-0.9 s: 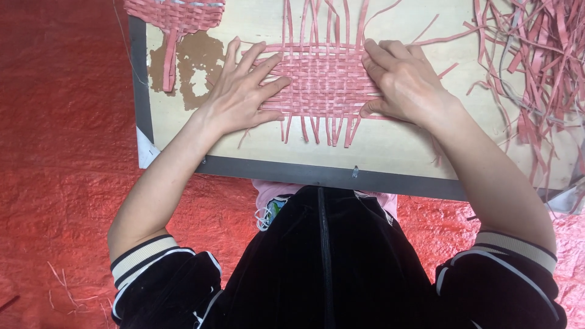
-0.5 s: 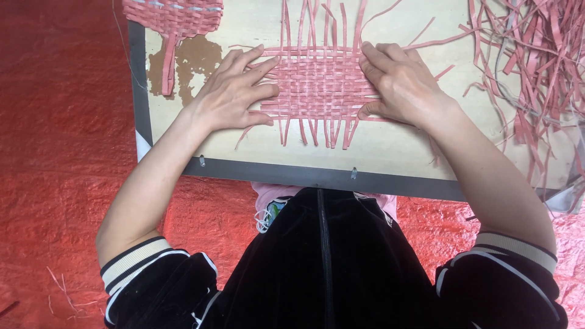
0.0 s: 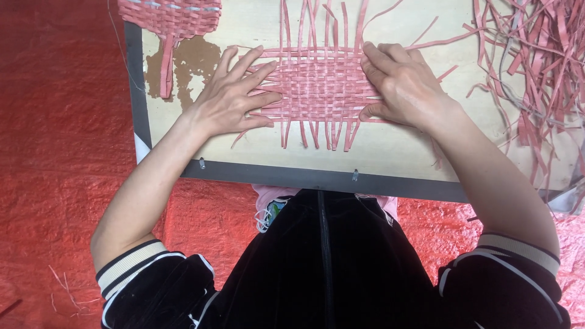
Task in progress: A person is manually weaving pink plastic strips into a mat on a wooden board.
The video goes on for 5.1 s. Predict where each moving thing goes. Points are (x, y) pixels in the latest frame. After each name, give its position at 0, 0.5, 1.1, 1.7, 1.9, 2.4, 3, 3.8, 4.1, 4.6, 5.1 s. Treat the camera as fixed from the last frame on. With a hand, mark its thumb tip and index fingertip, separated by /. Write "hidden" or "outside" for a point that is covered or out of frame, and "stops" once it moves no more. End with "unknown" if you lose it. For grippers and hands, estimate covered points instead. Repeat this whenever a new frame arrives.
left hand: (273, 122)/(280, 95) (280, 119)/(281, 96) (281, 121)/(279, 45) (281, 110)/(289, 41) (268, 96)/(292, 32) (269, 86)/(292, 44) (269, 93)/(295, 36) (272, 83)/(298, 42) (280, 102)/(282, 28) (279, 110)/(274, 45) (282, 107)/(275, 63)
right hand: (368, 116)/(366, 58) (366, 114)/(364, 58) (364, 105)/(326, 38) (357, 82)/(324, 43) (362, 100)/(334, 39) (360, 107)/(340, 45) (359, 107)/(338, 42) (356, 104)/(338, 40) (357, 106)/(349, 32) (362, 113)/(359, 45) (370, 108)/(371, 69)

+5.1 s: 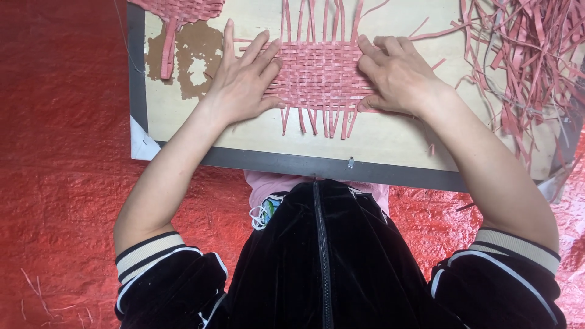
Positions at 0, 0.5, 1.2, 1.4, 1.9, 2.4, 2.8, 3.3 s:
left hand: (283, 102)/(278, 59) (281, 95)/(278, 58) (311, 74)/(313, 45) (316, 76)/(317, 45) (319, 75)/(315, 46) (320, 75)/(306, 42) (320, 74)/(311, 39) (324, 73)/(316, 40)
right hand: (369, 105)/(370, 68) (364, 111)/(357, 60) (364, 86)/(352, 58) (366, 112)/(360, 62) (365, 113)/(358, 61) (349, 99)/(355, 49) (346, 100)/(357, 52) (348, 103)/(363, 55)

